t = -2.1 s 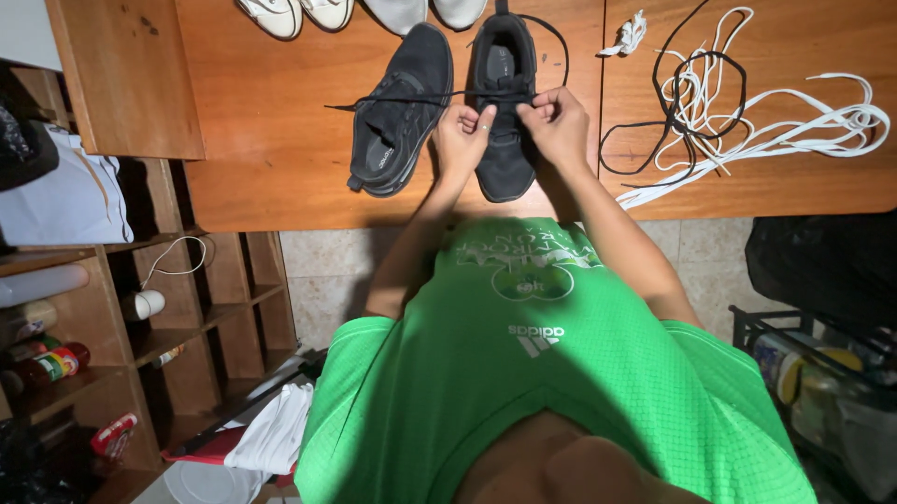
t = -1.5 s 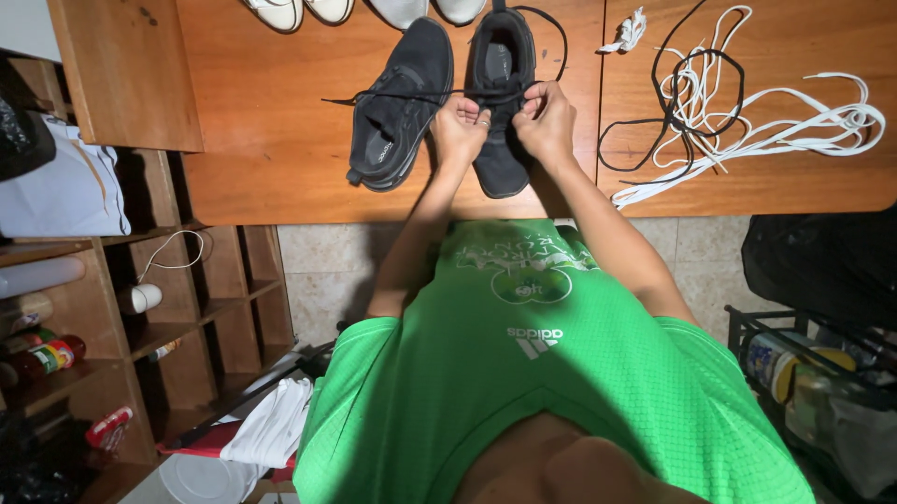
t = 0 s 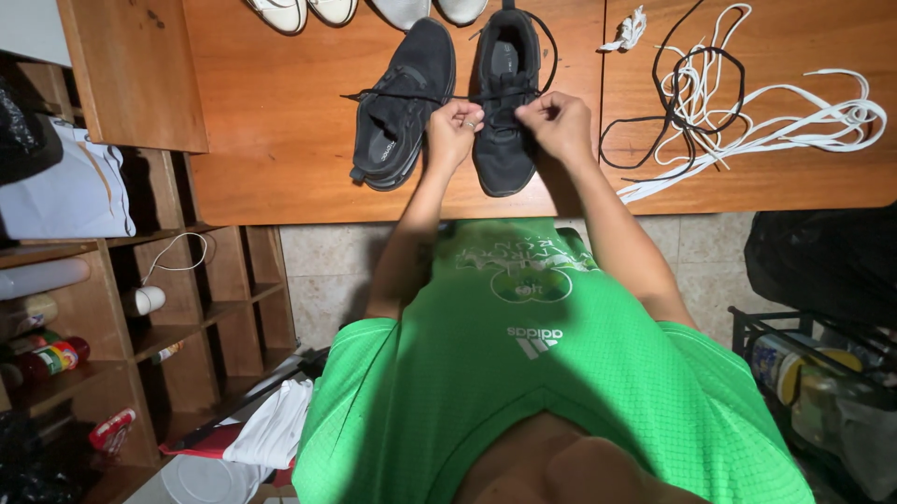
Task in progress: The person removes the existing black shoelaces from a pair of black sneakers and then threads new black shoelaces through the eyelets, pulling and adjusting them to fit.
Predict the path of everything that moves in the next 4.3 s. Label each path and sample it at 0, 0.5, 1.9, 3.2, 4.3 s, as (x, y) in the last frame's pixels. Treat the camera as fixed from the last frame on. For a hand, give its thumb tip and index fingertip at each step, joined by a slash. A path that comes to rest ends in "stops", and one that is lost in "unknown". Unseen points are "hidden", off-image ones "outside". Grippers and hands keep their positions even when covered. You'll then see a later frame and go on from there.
black shoelace: (505, 102) (507, 98) (497, 106) (488, 114) (470, 117)
left hand: (482, 112)/(479, 111) (459, 114)/(463, 109) (421, 115)/(436, 121) (459, 137)/(463, 134) (447, 140)/(439, 133)
right hand: (526, 110)/(532, 113) (544, 112)/(546, 111) (544, 108)/(544, 112) (508, 113)/(507, 101) (495, 122)/(487, 97)

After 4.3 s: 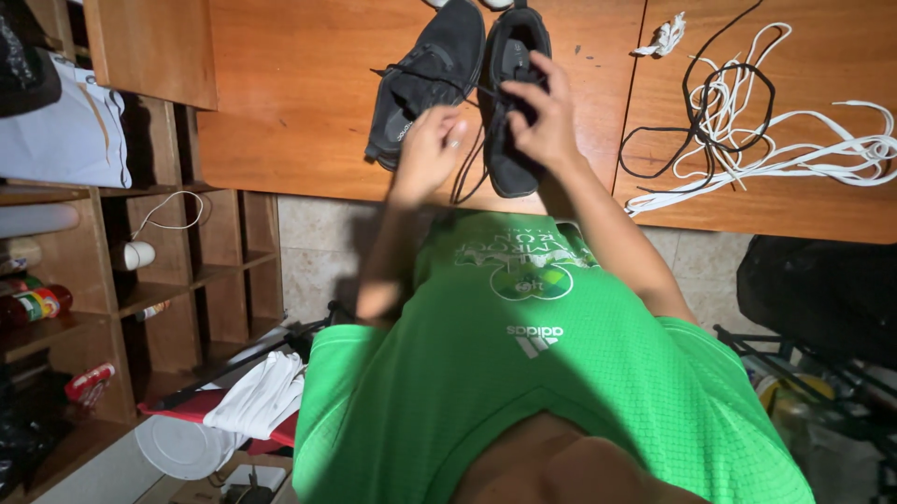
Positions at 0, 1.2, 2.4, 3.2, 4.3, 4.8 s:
black shoelace: (491, 106) (509, 100) (521, 109) (525, 114) (520, 116) (525, 123)
left hand: (466, 128)/(458, 120) (466, 169)/(460, 170) (511, 78)/(509, 73) stops
right hand: (515, 114)/(510, 87) (537, 96)/(548, 94) (546, 111)/(550, 106) (573, 126)/(582, 126) (551, 120)/(558, 124) (603, 149)/(615, 149)

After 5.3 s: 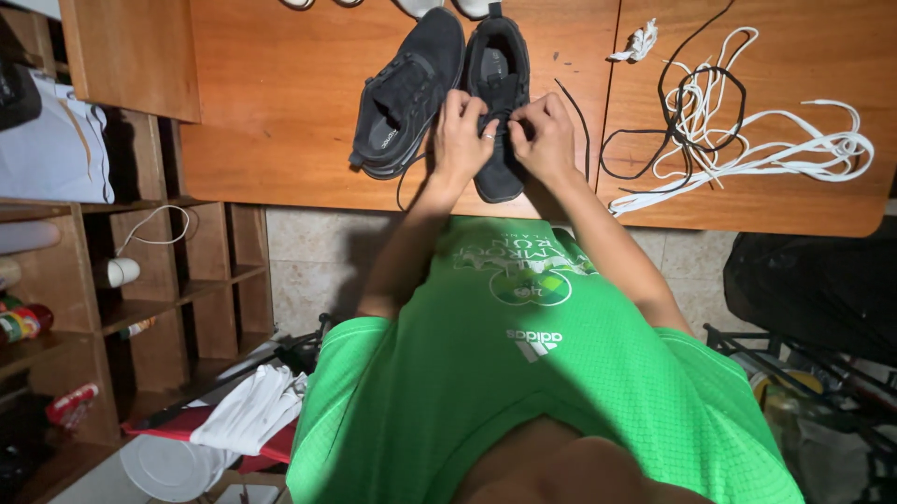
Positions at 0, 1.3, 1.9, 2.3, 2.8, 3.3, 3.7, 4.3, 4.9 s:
black shoelace: (500, 122) (500, 113) (503, 121) (503, 123) (536, 83) (554, 68) (507, 109) (501, 114) (531, 107)
left hand: (494, 124)/(483, 113) (417, 118)/(416, 97) (278, 95)/(272, 76) (402, 83)/(415, 63) (527, 86)/(519, 12) (531, 72)/(543, 33) (445, 48)/(447, 19) (346, 91)/(338, 79) (519, 124)/(524, 107)
right hand: (515, 124)/(519, 116) (569, 119)/(574, 100) (725, 77)/(740, 73) (603, 64)/(607, 51) (547, 77)/(536, 71) (601, 49)/(588, 29) (658, 17)/(645, 12) (652, 46)/(675, 20) (546, 113)/(548, 103)

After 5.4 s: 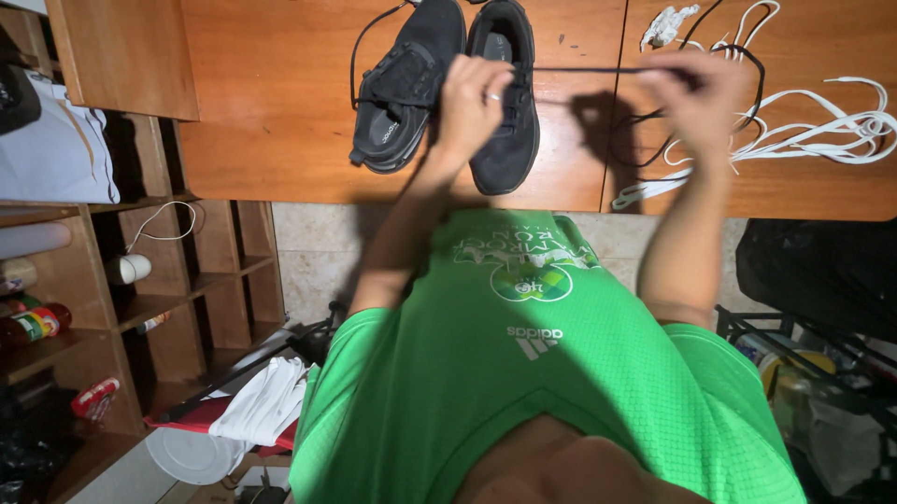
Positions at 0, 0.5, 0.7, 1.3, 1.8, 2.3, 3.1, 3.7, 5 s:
black shoelace: (524, 71) (532, 82) (529, 127) (513, 121) (514, 119) (510, 115) (514, 106) (514, 92) hidden
left hand: (506, 73)/(509, 69) (495, 84)/(498, 83) (498, 118)/(501, 115) (490, 96)/(496, 84) (500, 95)/(510, 86) (509, 101)/(511, 94) (507, 102)/(508, 99) (504, 96)/(506, 93) (507, 119)/(507, 58)
right hand: (645, 77)/(654, 69) (830, 98)/(852, 88) (787, 86)/(818, 72) (524, 119)/(518, 123) (520, 120)/(517, 122) (519, 118)/(517, 118) (521, 105)/(524, 107) (524, 85)/(529, 89) unknown

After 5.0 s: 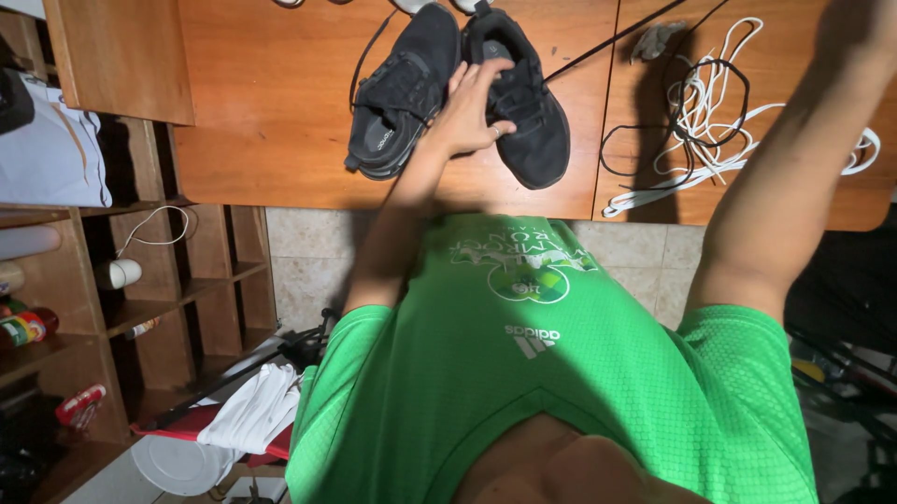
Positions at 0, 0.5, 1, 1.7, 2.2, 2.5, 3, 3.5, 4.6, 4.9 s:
left hand: (506, 127)/(507, 68) (488, 137)/(515, 74) (486, 128)/(503, 72) (261, 153)/(263, 142) (187, 198)/(194, 212) (342, 174)/(356, 177) (229, 163)/(248, 151) (255, 166)/(278, 172) (491, 130)/(487, 134) (493, 133)/(491, 133)

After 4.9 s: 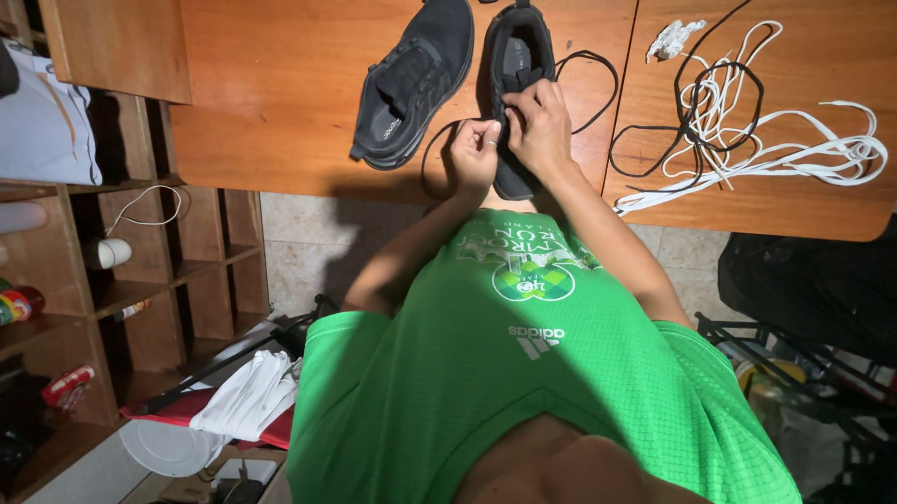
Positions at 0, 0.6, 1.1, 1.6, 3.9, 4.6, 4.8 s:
black shoelace: (502, 119) (498, 117) (497, 113) (496, 107) (520, 85) (515, 105) (518, 97)
left hand: (499, 127)/(497, 127) (499, 125)/(496, 120) (495, 121)/(487, 118) (496, 124)/(487, 96) (498, 85)/(492, 76) (500, 101)/(504, 81) (450, 89)/(458, 83)
right hand: (512, 112)/(508, 100) (510, 113)/(508, 103) (502, 109)/(506, 102) (502, 103)/(505, 103) outside (512, 92)/(515, 88) (571, 74)/(570, 70)

